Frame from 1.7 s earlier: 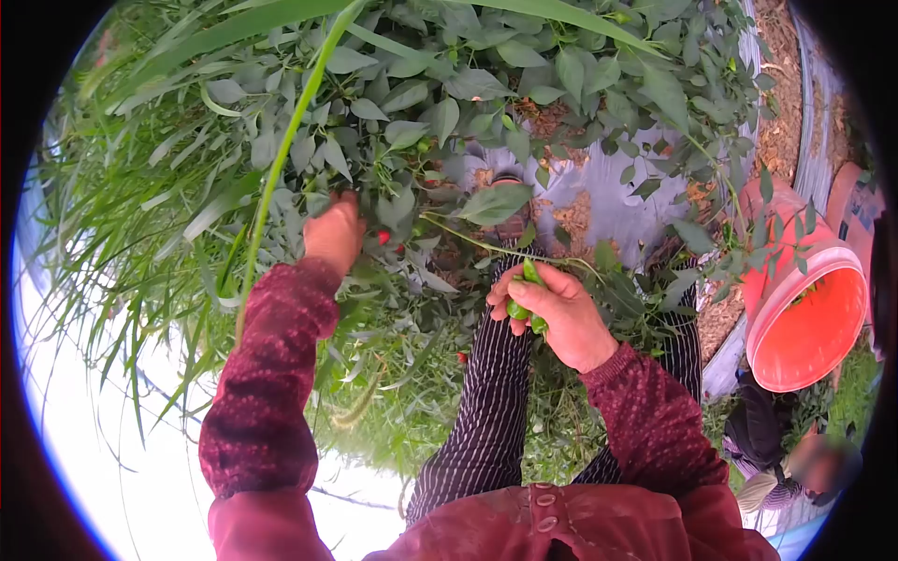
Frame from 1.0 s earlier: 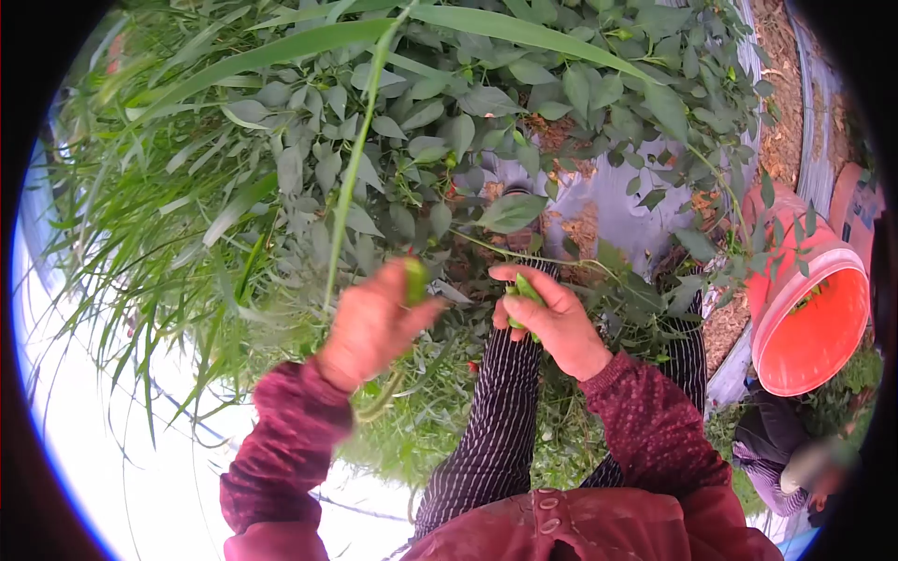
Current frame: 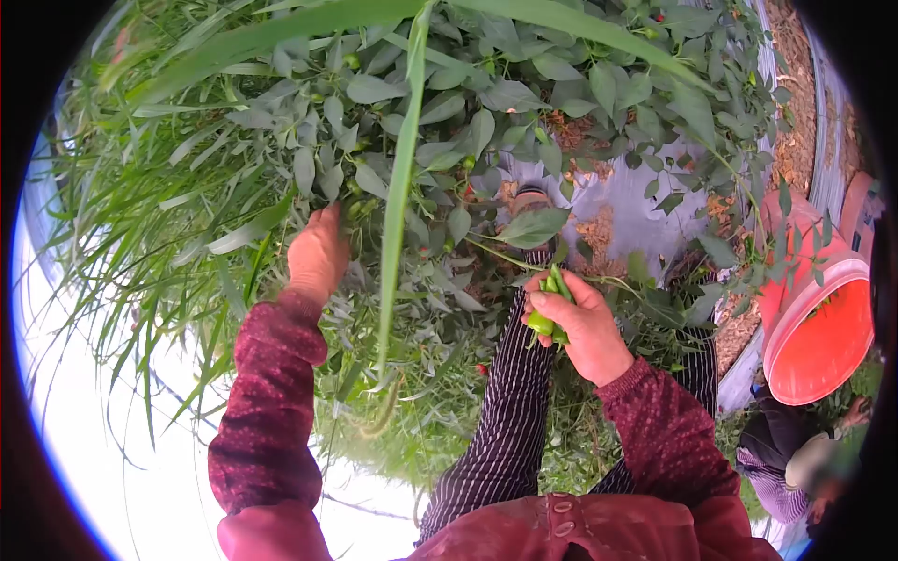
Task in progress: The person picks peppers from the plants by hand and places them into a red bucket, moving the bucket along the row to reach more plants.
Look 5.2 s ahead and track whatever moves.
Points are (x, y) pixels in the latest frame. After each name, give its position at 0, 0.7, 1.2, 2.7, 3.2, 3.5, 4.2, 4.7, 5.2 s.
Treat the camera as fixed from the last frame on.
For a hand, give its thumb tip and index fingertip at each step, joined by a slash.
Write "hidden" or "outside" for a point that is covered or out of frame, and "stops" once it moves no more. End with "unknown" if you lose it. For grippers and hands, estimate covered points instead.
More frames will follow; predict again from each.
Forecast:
bunch of green peppers: (549, 309) (544, 310) (563, 293) (556, 312) (556, 314) (542, 335) (457, 285) (466, 336) (508, 348)
plump green pepper: (540, 324) (535, 326) (562, 315) (568, 326) (568, 327) (552, 352) hidden hidden hidden
leafy pepper plant branch: (334, 168) (337, 169) (350, 143) (370, 203) (344, 187) (379, 228) (362, 255) (308, 279) (345, 312)
left hand: (336, 237)/(334, 204) (350, 217)/(346, 216) (515, 335)/(507, 323) (414, 298)/(402, 258) (365, 218)/(344, 204) (467, 266)/(433, 211) (284, 263)/(275, 248) (347, 293)/(355, 240) (444, 398)/(440, 357)
right hand: (538, 296)/(531, 289) (533, 299)/(525, 291) (554, 288)/(552, 264) (560, 298)/(545, 283) (561, 300)/(548, 284) (536, 327)/(524, 308) (462, 303)/(455, 269) (464, 358)/(456, 320) (494, 353)/(482, 310)

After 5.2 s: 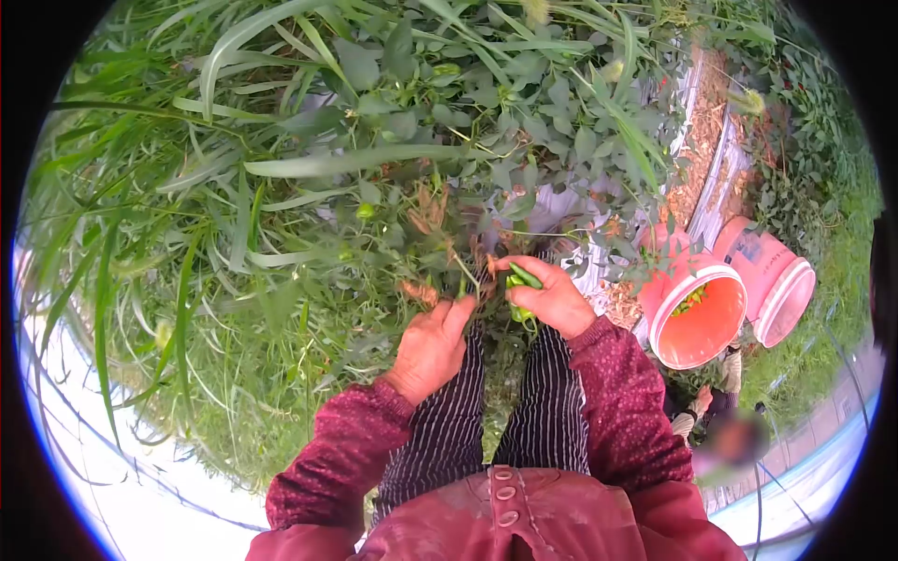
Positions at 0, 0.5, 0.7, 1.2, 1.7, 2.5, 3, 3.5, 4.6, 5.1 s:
bunch of green peppers: (521, 290) (528, 294) (543, 306) (419, 301) (455, 302) (418, 316) (426, 315) (442, 308) (438, 320) (449, 328)
leafy pepper plant branch: (414, 252) (414, 274) (410, 276) (388, 300) (417, 312) (402, 292) (402, 293) (418, 270) (428, 284) (450, 290)
left hand: (456, 340)/(467, 299) (466, 355)/(484, 318) (468, 342)/(483, 310) (499, 351)/(508, 330) (464, 384)/(480, 361) (448, 333)/(441, 311) (464, 371)/(472, 349) (402, 322)/(409, 278) (301, 158)/(302, 153) (434, 223)/(423, 198)
right hand: (511, 294)/(499, 265) (537, 318)/(529, 302) (547, 317)/(539, 299) (400, 300)/(385, 256) (454, 315)/(449, 307) (437, 337)/(396, 312) (417, 329)/(404, 312) (429, 311)/(418, 293) (436, 333)/(425, 324) (458, 341)/(436, 329)

